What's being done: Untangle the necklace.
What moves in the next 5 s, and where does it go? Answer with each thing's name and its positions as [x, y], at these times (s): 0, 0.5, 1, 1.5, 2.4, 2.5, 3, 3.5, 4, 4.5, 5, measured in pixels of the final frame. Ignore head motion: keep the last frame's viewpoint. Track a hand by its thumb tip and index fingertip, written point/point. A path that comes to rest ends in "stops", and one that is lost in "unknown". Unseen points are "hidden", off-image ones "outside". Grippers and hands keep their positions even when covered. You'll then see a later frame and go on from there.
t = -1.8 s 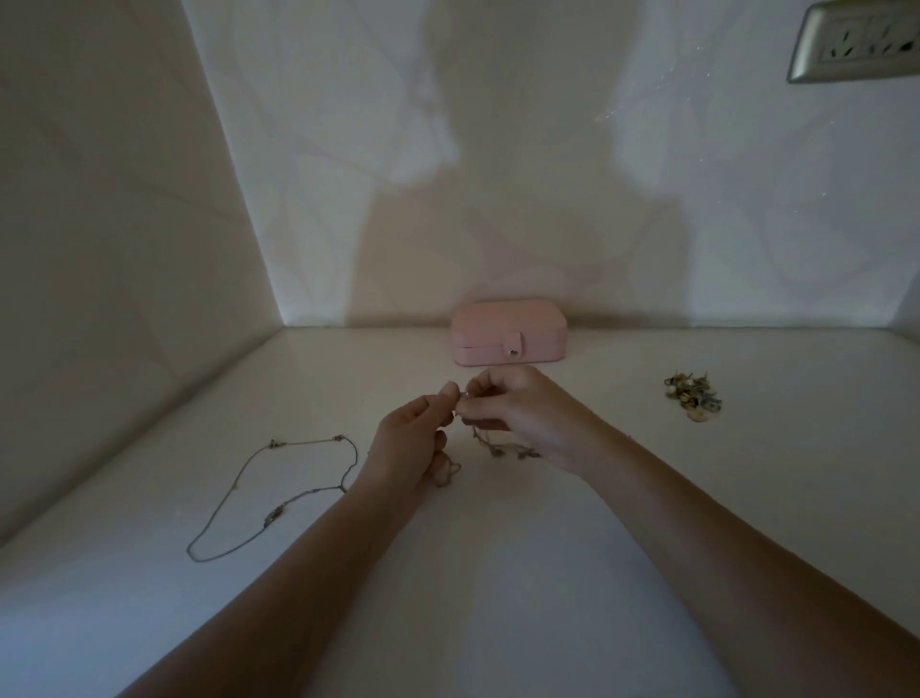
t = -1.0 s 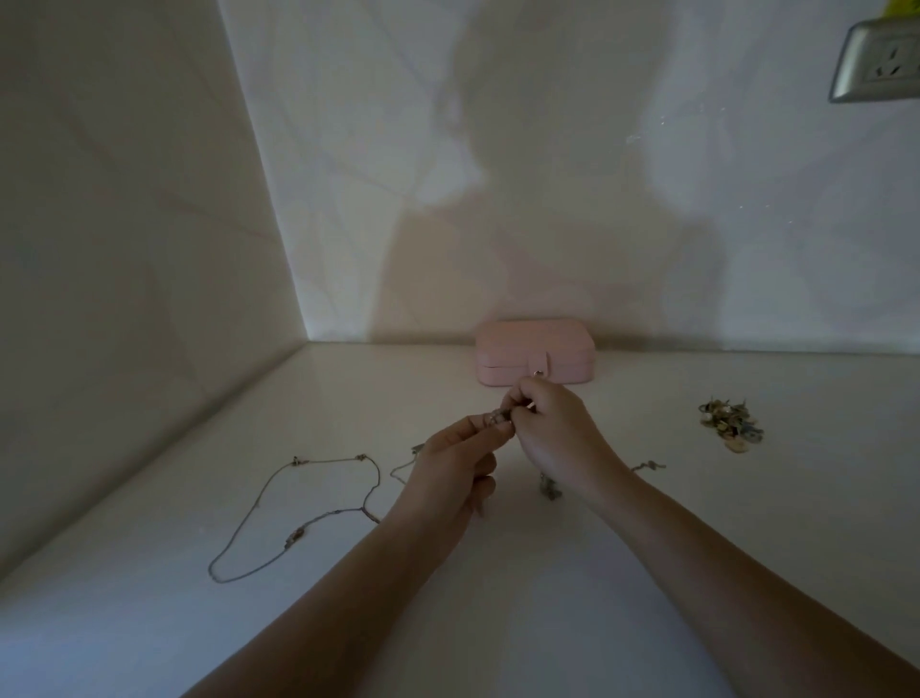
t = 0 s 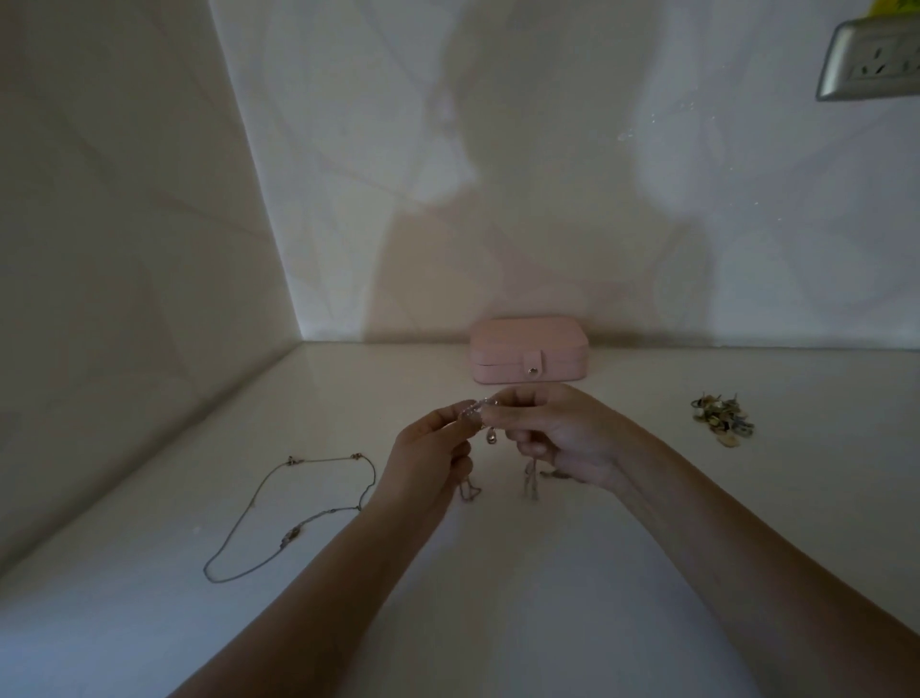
tangled silver chain necklace: [489, 414] [513, 407] [516, 411] [494, 419] [493, 423] [491, 416] [508, 394] [522, 379] [537, 376] [545, 405] [535, 450]
left hand: [483, 419]/[491, 413] [497, 403]/[474, 436] [464, 404]/[489, 418] [465, 395]/[492, 389] [489, 411]/[482, 364] [483, 410]/[474, 360] [438, 389]/[457, 345] [408, 378]/[407, 324] [388, 368]/[412, 319] [392, 387]/[427, 358] [410, 404]/[447, 392]
right hand: [476, 421]/[481, 423] [529, 391]/[519, 392] [556, 397]/[534, 397] [511, 459]/[511, 434] [495, 429]/[490, 428] [498, 422]/[495, 425] [521, 383]/[526, 385] [550, 347]/[538, 360] [578, 343]/[578, 358] [672, 376]/[725, 410] [667, 389]/[707, 407]

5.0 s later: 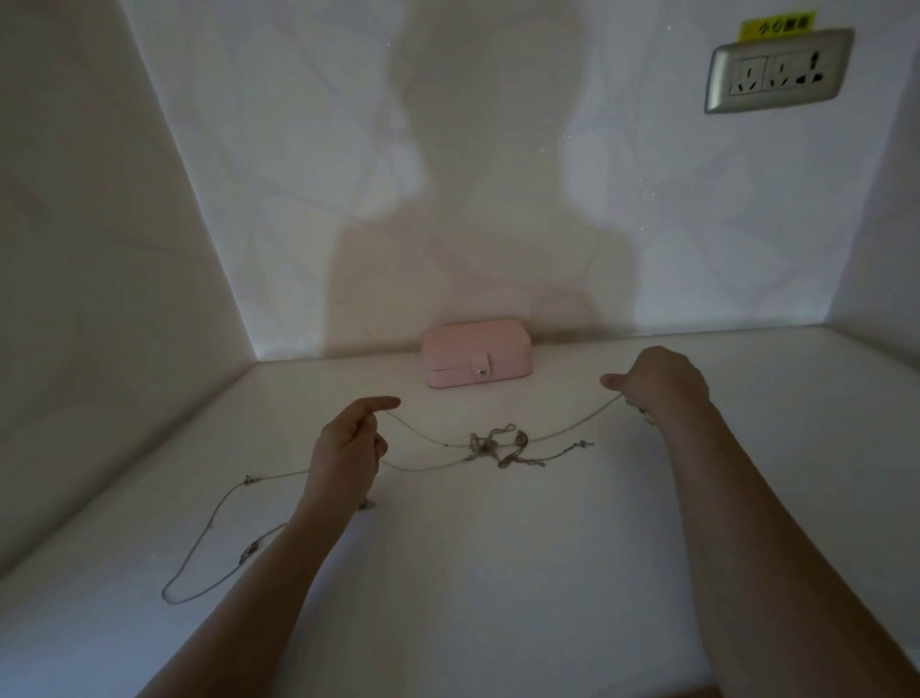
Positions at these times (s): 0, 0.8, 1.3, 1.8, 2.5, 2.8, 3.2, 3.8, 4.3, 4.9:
tangled silver chain necklace: [483, 446] [507, 396] [543, 365] [547, 378] [488, 449] [465, 454] [463, 464] [445, 444] [446, 439] [452, 440]
left hand: [360, 413]/[396, 399] [380, 427]/[409, 435] [382, 463]/[415, 466] [368, 463]/[391, 457] [476, 419]/[486, 436] [433, 407]/[440, 421] [415, 404]/[426, 421] [397, 395]/[412, 406] [446, 432]/[424, 384] [445, 426]/[451, 418]
right hand: [600, 379]/[636, 392] [503, 383]/[501, 392] [555, 349]/[550, 358] [551, 305]/[542, 327] [463, 367]/[470, 386] [486, 421]/[495, 427] [444, 443]/[452, 439] [439, 446]/[439, 415] [441, 424]/[433, 416] [446, 416]/[440, 415]

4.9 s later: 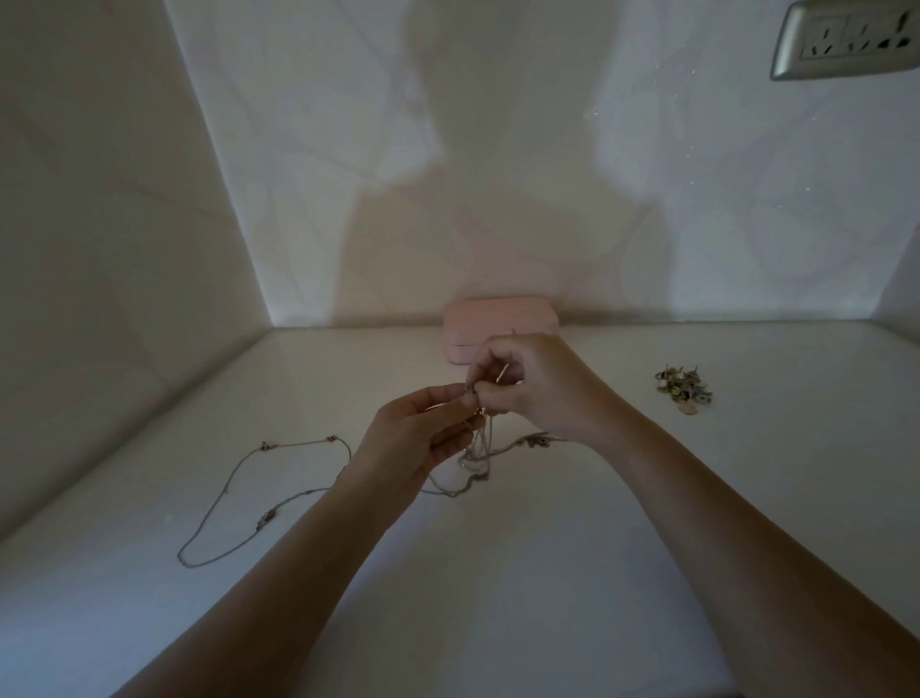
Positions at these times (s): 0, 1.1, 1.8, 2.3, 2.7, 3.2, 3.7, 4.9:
tangled silver chain necklace: [480, 417] [473, 406] [458, 382] [470, 392] [465, 394] [460, 386] [460, 402] [463, 391]
left hand: [473, 403]/[479, 395] [446, 383]/[460, 389] [435, 375]/[417, 391] [466, 394]/[470, 391] [449, 394]/[451, 397] [466, 390]/[467, 396] [459, 388]/[462, 388] [461, 388]/[459, 390]
right hand: [475, 392]/[470, 391] [479, 389]/[465, 382] [478, 340]/[474, 355] [479, 370]/[480, 372] [485, 379]/[467, 379] [502, 346]/[495, 353] [469, 415]/[457, 405] [481, 371]/[480, 381]

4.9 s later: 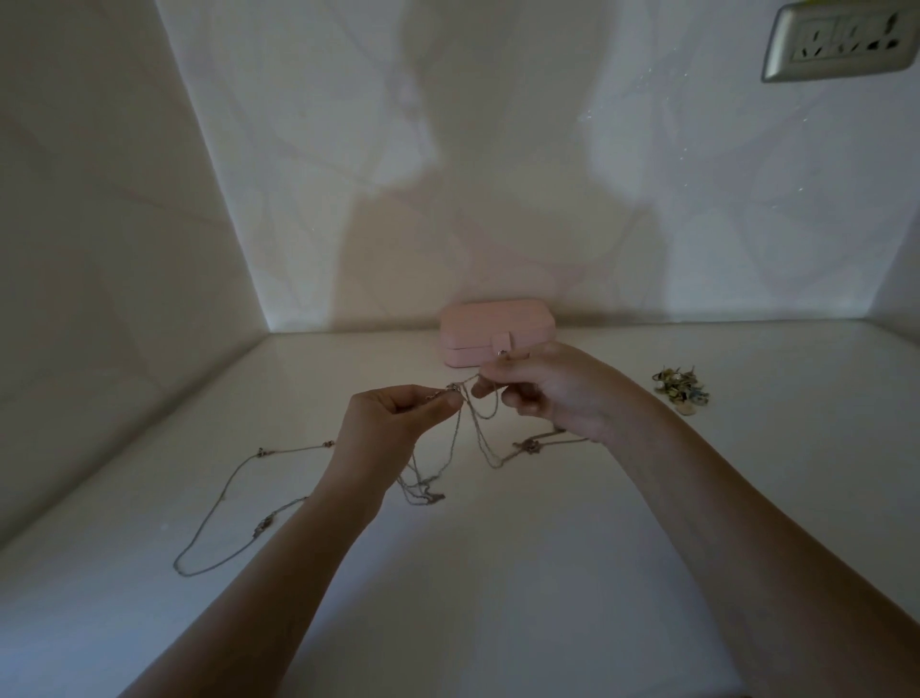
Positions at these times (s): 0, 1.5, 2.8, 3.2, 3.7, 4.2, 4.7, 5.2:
tangled silver chain necklace: [460, 394] [466, 403] [458, 414] [454, 434] [450, 394] [470, 377] [461, 382] [456, 368]
left hand: [458, 391]/[456, 393] [459, 389]/[465, 400] [426, 422]/[423, 407] [484, 476]/[421, 363] [472, 450]/[410, 364] [512, 423]/[468, 391] [515, 428]/[464, 361] [494, 409]/[460, 335]
right hand: [478, 374]/[477, 384] [452, 428]/[450, 389] [467, 444]/[443, 353] [444, 447]/[427, 381] [465, 361]/[463, 335] [474, 340]/[452, 311] [461, 383]/[445, 359] [466, 360]/[455, 364]

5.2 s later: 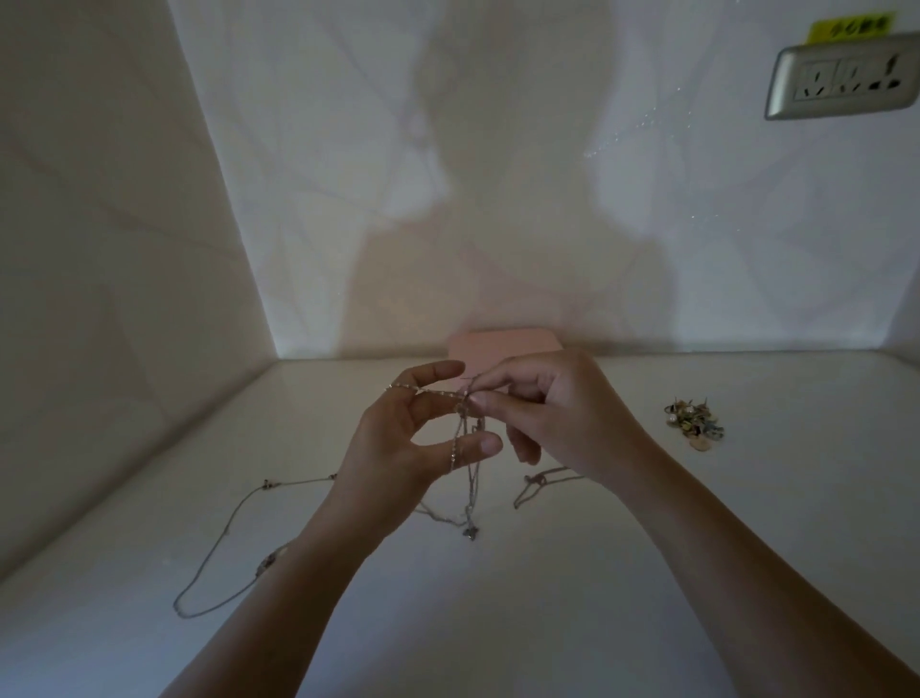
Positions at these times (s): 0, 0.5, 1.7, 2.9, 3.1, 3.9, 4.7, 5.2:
tangled silver chain necklace: [466, 403] [457, 404] [444, 412] [463, 380] [461, 393] [485, 424] [466, 449] [506, 467]
left hand: [504, 448]/[469, 369] [464, 413]/[451, 377] [478, 439]/[458, 369] [509, 453]/[479, 361] [473, 439]/[467, 398] [493, 478]/[486, 426] [431, 558]/[431, 513] [465, 591]/[448, 474]
right hand: [475, 395]/[465, 399] [469, 402]/[438, 359] [463, 413]/[437, 391] [473, 368]/[465, 368] [480, 385]/[475, 387] [516, 333]/[550, 374] [500, 362]/[568, 409] [511, 590]/[516, 441]

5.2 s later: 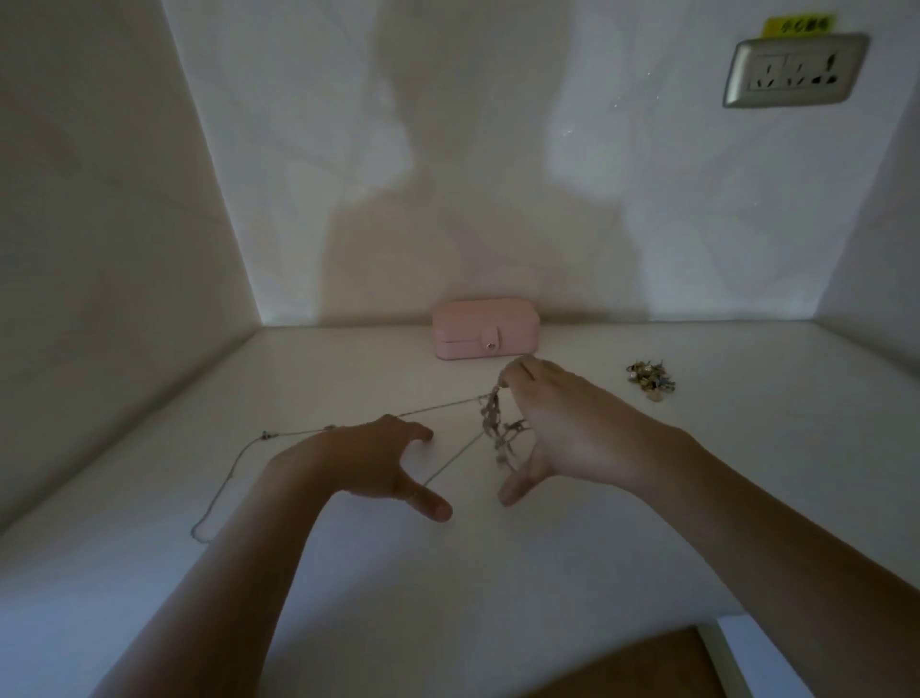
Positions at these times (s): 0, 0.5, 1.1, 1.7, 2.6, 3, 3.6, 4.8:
tangled silver chain necklace: [492, 413] [513, 504] [520, 537] [513, 455] [450, 389] [421, 374] [402, 352] [426, 370]
left hand: [456, 515]/[438, 424] [413, 562]/[430, 528] [515, 534]/[527, 515] [508, 416]/[510, 455] [443, 366]/[446, 366] [418, 351]/[418, 348] [356, 302]/[354, 335] [395, 312]/[436, 316]
right hand: [496, 511]/[500, 391] [561, 494]/[566, 496] [511, 525]/[536, 526] [520, 450]/[518, 460] [420, 342]/[425, 338] [429, 358]/[413, 334] [447, 361]/[431, 358] [421, 350]/[433, 334]

